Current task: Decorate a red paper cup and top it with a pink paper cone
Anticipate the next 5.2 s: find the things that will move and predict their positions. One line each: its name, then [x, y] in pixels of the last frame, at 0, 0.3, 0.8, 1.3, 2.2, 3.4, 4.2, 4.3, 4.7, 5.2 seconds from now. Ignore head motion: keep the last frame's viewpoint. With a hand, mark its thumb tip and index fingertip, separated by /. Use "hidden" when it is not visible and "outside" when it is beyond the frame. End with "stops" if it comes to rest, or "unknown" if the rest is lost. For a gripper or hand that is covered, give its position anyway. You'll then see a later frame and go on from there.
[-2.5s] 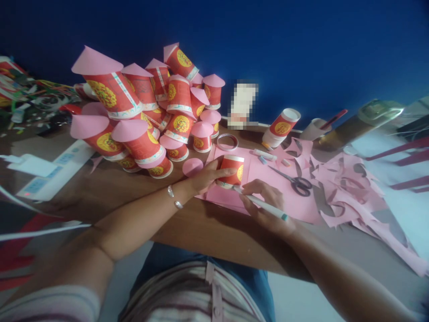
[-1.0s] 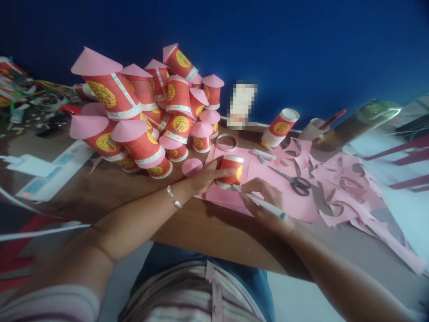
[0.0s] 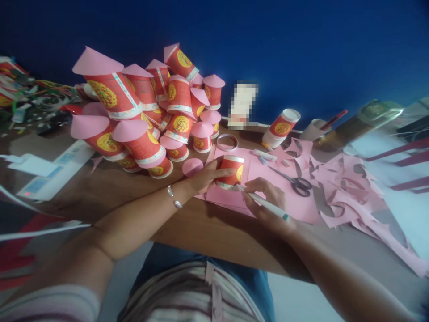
right hand: [244, 192]/[246, 194] [244, 192]/[245, 194] [244, 197]/[245, 198] [242, 195]/[244, 198] [245, 192]/[248, 196] [240, 200]/[242, 203] [241, 196]/[242, 198] stops

